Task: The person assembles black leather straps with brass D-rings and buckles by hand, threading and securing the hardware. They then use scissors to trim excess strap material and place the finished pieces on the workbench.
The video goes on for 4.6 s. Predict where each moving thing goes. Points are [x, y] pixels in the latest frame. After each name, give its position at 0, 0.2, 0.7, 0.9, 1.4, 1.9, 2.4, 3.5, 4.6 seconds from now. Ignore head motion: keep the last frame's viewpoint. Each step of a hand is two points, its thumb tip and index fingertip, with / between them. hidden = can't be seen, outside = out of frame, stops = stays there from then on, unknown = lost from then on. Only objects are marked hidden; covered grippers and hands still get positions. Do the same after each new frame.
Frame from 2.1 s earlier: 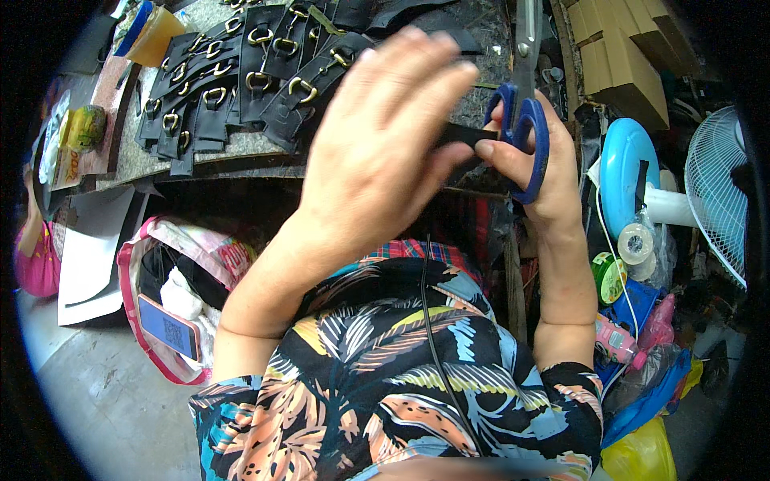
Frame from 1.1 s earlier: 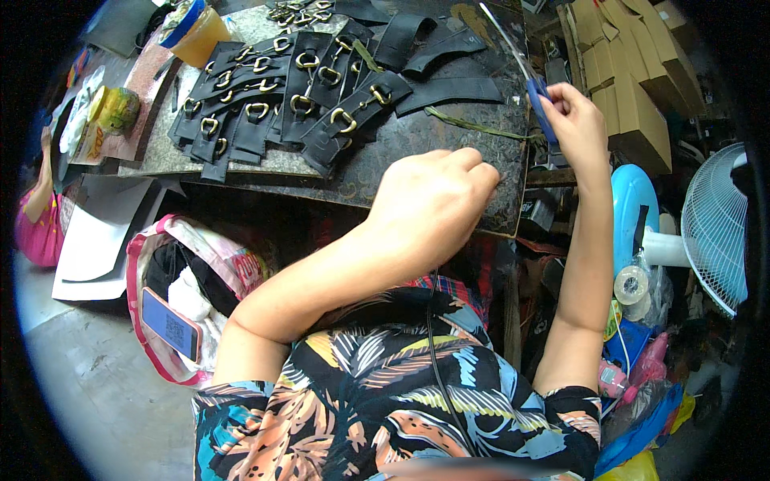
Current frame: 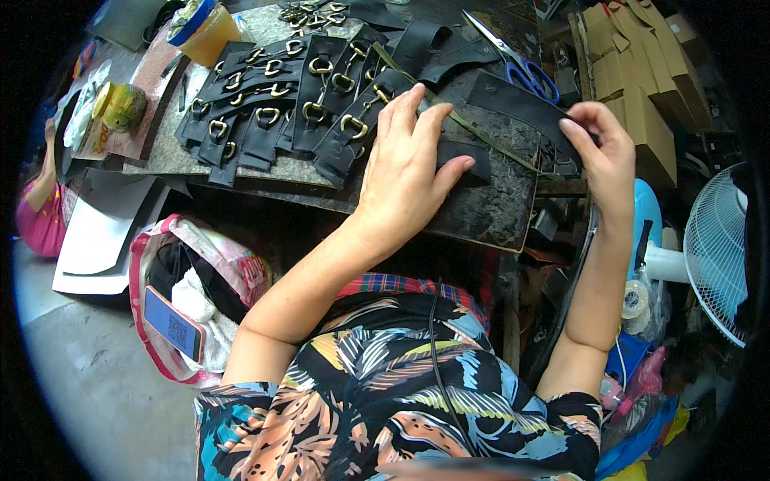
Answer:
blue-handled scissors: [515, 60] [515, 60] [515, 60] [515, 60] [515, 60] [512, 58] [541, 221] [532, 243] [580, 187]
black leather strap: [523, 106] [511, 132] [494, 136] [491, 141] [463, 134] [445, 175] [428, 166] [426, 177] [441, 183]
left hand: [462, 159]/[447, 105] [454, 133]/[437, 89] [436, 115]/[440, 124] [430, 118]/[435, 127] [455, 169]/[454, 135] [439, 178]/[450, 142] [434, 147]/[441, 130] [433, 137]/[455, 150] [463, 129]/[468, 125]
right hand: [551, 120]/[556, 113] [556, 146]/[555, 134] [542, 149]/[544, 115] [546, 148]/[539, 110] [515, 176]/[516, 130] [529, 89]/[538, 74] [552, 270]/[537, 235] [538, 296]/[530, 265] [571, 231]/[558, 196]

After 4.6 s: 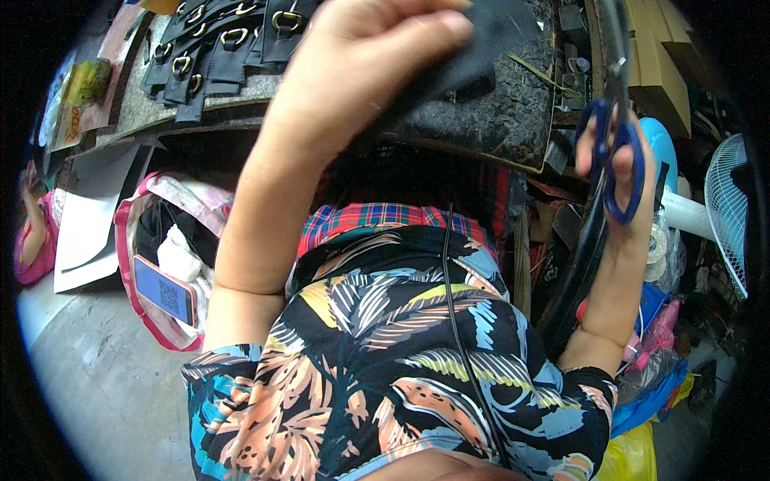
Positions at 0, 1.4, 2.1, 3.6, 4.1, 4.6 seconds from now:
blue-handled scissors: [616, 102] [583, 115] [536, 163] [686, 92] [560, 82] [556, 174]
black leather strap: [451, 63] [474, 3] [510, 18] [504, 132] [472, 112] [418, 93]
left hand: [471, 23]/[476, 25] [417, 6]/[418, 12] [438, 14]/[447, 13] [487, 78]/[477, 95] [473, 81]/[471, 62] [436, 49]/[433, 33]
right hand: [607, 154]/[583, 117] [600, 191]/[558, 147] [549, 215]/[524, 192] [607, 126]/[632, 96] [515, 153]/[542, 115] [538, 216]/[563, 187]

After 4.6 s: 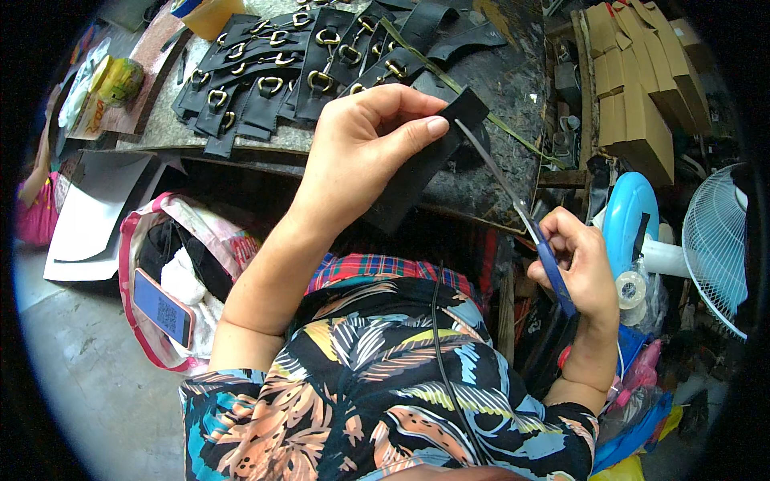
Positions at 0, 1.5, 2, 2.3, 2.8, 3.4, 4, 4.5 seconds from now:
blue-handled scissors: [535, 234] [557, 116] [529, 67] stops
black leather strap: [431, 87] [431, 87] [431, 87] [431, 87] [431, 87] [483, 171] [462, 173] [462, 173]
black leather strap: [423, 162] [436, 160] [456, 203] [466, 186] [478, 111] [460, 117] stops
left hand: [443, 126]/[441, 110] [422, 155]/[430, 139] [436, 210]/[455, 187] [408, 193]/[412, 166] [439, 147]/[460, 104] [466, 187]/[484, 142] [481, 189]/[479, 126] [485, 184]/[476, 121]
right hand: [519, 271]/[543, 244] [552, 136]/[561, 137] [480, 186]/[487, 162] [519, 181]/[522, 172] [504, 109]/[502, 98] [490, 76]/[495, 62] outside outside

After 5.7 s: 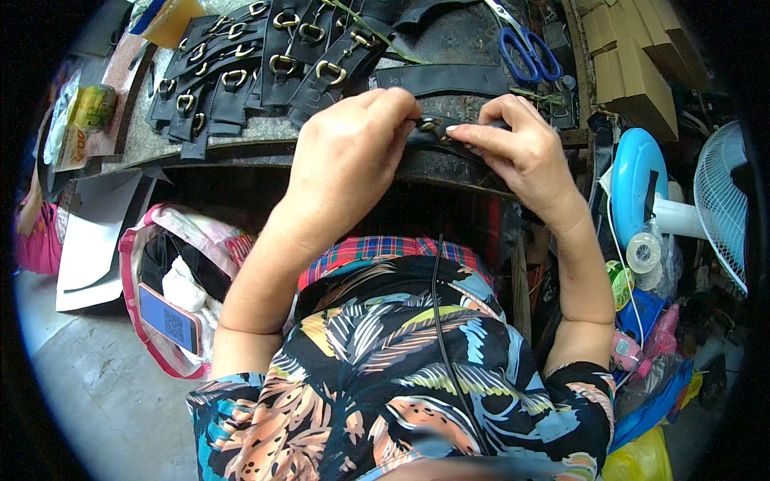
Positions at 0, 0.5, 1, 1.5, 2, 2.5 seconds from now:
black leather strap: [431, 141] [431, 141] [431, 141] [431, 141] [431, 141] [448, 143]
brass double D-ring buckle: [437, 130] [449, 126] [456, 123] [458, 127] [454, 125] [452, 132]
brass double D-ring buckle: hidden outside outside outside [448, 55] [448, 55]
left hand: [399, 123]/[407, 107] [418, 149]/[433, 134] [422, 143]/[434, 128] [417, 146]/[433, 126] [415, 133]/[427, 105] [403, 135]/[416, 114]
right hand: [477, 145]/[458, 125] [478, 138]/[471, 114] outside outside [487, 47]/[483, 34] [481, 147]/[491, 127]

